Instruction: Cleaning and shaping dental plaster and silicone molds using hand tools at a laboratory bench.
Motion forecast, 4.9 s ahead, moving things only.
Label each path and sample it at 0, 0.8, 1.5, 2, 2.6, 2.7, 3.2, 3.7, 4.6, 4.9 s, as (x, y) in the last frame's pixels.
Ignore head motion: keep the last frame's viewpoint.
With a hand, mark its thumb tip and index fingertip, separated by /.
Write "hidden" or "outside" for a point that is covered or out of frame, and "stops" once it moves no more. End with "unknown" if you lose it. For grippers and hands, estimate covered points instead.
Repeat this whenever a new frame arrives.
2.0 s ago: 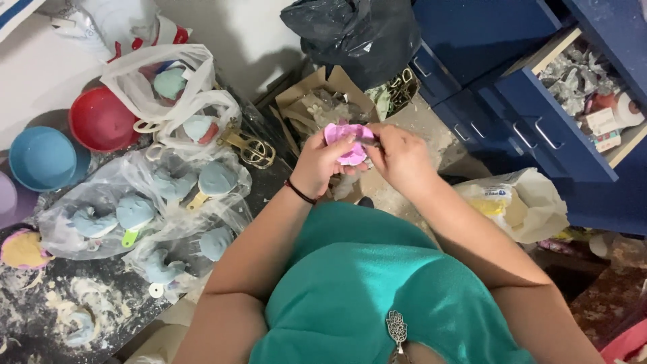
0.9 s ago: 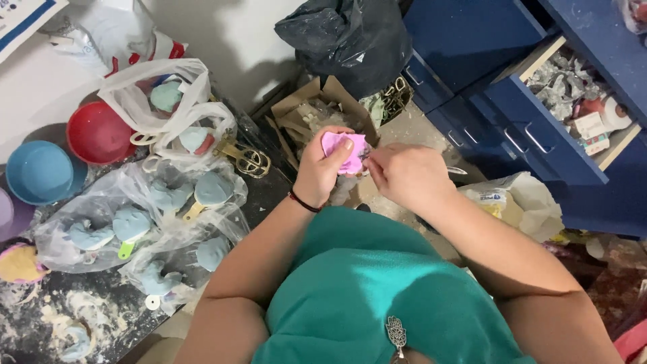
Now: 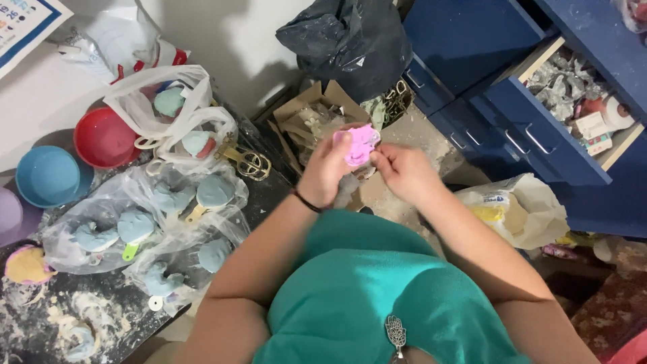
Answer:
dental cast with pink silicone: (360, 145) (354, 147) (346, 140) (352, 145) (356, 140) (357, 140) (355, 141) (359, 141) (361, 155) (360, 153)
metal dental knife: (404, 168) (424, 154) (403, 166) (398, 162) (396, 160) (397, 160) (397, 154) (407, 151) stops
left hand: (347, 129)/(360, 122) (364, 140)/(359, 153) (354, 128)/(358, 142) (356, 128)/(362, 140) (360, 121)/(366, 130) (361, 121)/(368, 128) (355, 127)/(365, 124) (359, 134)/(360, 119) (363, 128)/(369, 127) (367, 128)/(373, 127)
right hand: (373, 153)/(377, 165) (391, 151)/(399, 153) (370, 152)/(381, 163) (358, 158)/(383, 164) (366, 150)/(384, 163) (367, 150)/(385, 160) (367, 147)/(386, 154) (368, 148)/(390, 151) (358, 161)/(381, 151) (356, 157)/(383, 154)

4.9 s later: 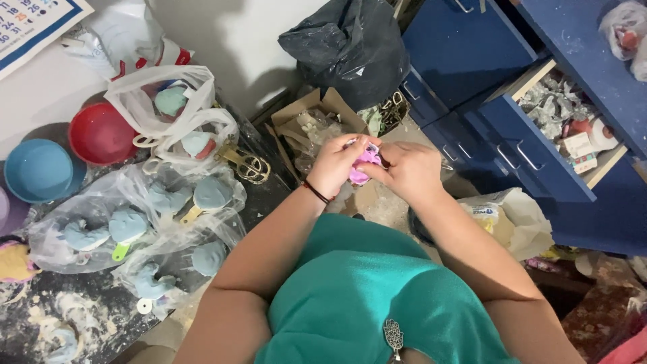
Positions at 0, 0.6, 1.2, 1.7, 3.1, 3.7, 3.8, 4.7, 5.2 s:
dental cast with pink silicone: (364, 163) (366, 166) (365, 165) (357, 152) (356, 166) (340, 134) (343, 135) (359, 145) (355, 140)
metal dental knife: (408, 164) (409, 161) (414, 159) (414, 163) (403, 166) (401, 155) (407, 149) (421, 147) (406, 170)
left hand: (372, 139)/(378, 138) (376, 142)/(381, 143) (372, 139)/(376, 137) (350, 129)/(359, 121) (358, 140)/(359, 135) (338, 116)/(339, 105) (348, 123)/(345, 109) (365, 136)/(368, 124) (357, 134)/(366, 123)
right hand: (360, 167)/(386, 165) (368, 168)/(390, 167) (367, 170)/(391, 161) (372, 164)/(397, 160) (361, 173)/(382, 170) (374, 152)/(380, 138) (370, 156)/(384, 137) (365, 170)/(399, 151) (355, 162)/(384, 168)

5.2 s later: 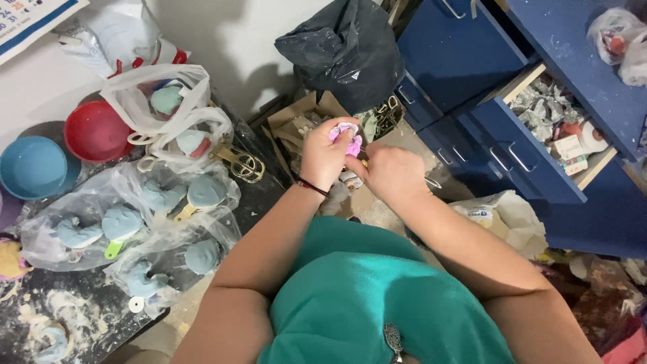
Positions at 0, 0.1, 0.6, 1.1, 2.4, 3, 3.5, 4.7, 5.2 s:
dental cast with pink silicone: (348, 139) (349, 140) (332, 121) (347, 130) (355, 141) (357, 139) (357, 137) (357, 142) (348, 122)
metal dental knife: (398, 169) (396, 169) (393, 161) (411, 135) (409, 158) (407, 166) (415, 150) (406, 162) (394, 156)
left hand: (349, 133)/(358, 122) (350, 133)/(359, 123) (339, 107)/(337, 95) (350, 118)/(352, 103) (358, 127)/(359, 119) (356, 125)/(362, 116) (358, 125)/(364, 116) (362, 129)/(361, 118) (346, 108)/(349, 95)
right hand: (347, 161)/(376, 167) (347, 161)/(373, 168) (357, 160)/(378, 160) (384, 132)/(377, 123) (384, 149)/(383, 149) (379, 153)/(377, 144) (391, 143)/(386, 137) (352, 170)/(378, 170) (371, 152)/(380, 139)

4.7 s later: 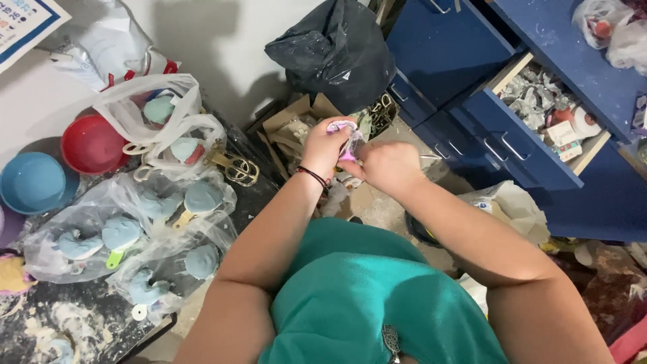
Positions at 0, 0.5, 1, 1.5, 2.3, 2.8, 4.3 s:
dental cast with pink silicone: (348, 140) (337, 120) (351, 121) (353, 122) (342, 107) (351, 121) (359, 139)
metal dental knife: (396, 156) (385, 151) (412, 136) (407, 144) (379, 172) (411, 128) (412, 144)
left hand: (351, 126)/(350, 115) (334, 106)/(336, 94) (346, 108)/(353, 94) (352, 111)/(361, 99) (335, 99)/(341, 83) (351, 111)/(358, 99) (366, 154)/(367, 138)
right hand: (343, 166)/(370, 165) (362, 148)/(371, 135) (364, 151)/(387, 134) (357, 153)/(376, 152) (364, 159)/(361, 157) (381, 123)/(378, 120) (375, 142)/(379, 133)

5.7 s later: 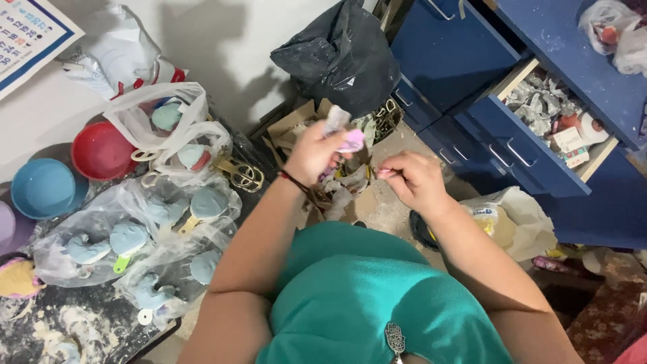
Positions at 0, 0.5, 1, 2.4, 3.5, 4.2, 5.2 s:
dental cast with pink silicone: (344, 129) (351, 136) (356, 140) (350, 138) (354, 146) (352, 148) (356, 127)
metal dental knife: (409, 170) (410, 147) (406, 153) (411, 150) (416, 144) (419, 144) (414, 156)
left hand: (349, 135)/(348, 137) (350, 141)/(352, 137) (360, 143)/(361, 139) (352, 140)/(356, 140) (352, 150)/(353, 157) (350, 148)/(347, 151) (351, 134)/(359, 136)
right hand: (378, 167)/(379, 164) (368, 161)/(381, 140) (369, 164)/(390, 152) (359, 162)/(387, 150) (360, 181)/(384, 152) (369, 171)/(394, 155) (374, 157)/(397, 154)

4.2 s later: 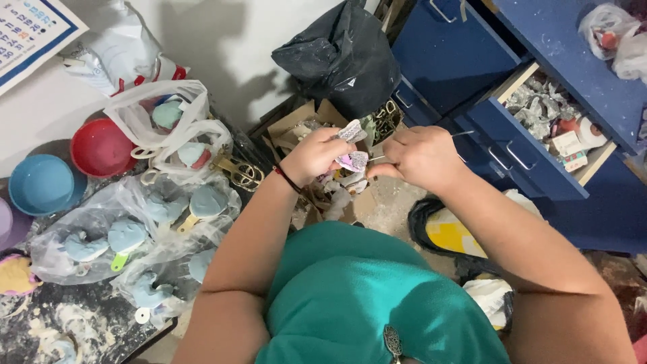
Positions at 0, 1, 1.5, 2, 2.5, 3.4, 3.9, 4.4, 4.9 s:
dental cast with pink silicone: (353, 148) (356, 127) (358, 132) (356, 132) (363, 133) (364, 132) (359, 133) (357, 128) (358, 123)
metal dental knife: (420, 146) (414, 157) (422, 153) (417, 155) (423, 154) (416, 159) (400, 172) (398, 158) (387, 154)
left hand: (351, 148)/(347, 151) (352, 134)/(359, 137) (364, 140)/(369, 146) (366, 144)/(370, 147) (369, 152)/(370, 146) (374, 151)/(370, 144) (367, 150)/(368, 145) (362, 145)/(356, 128) (366, 141)/(364, 132)
right hand: (369, 171)/(394, 156) (374, 157)/(397, 155) (374, 148)/(404, 149) (373, 150)/(397, 154) (372, 149)/(402, 151) (374, 149)/(399, 156) (367, 153)/(378, 164) (373, 148)/(384, 148) (362, 146)/(365, 134)

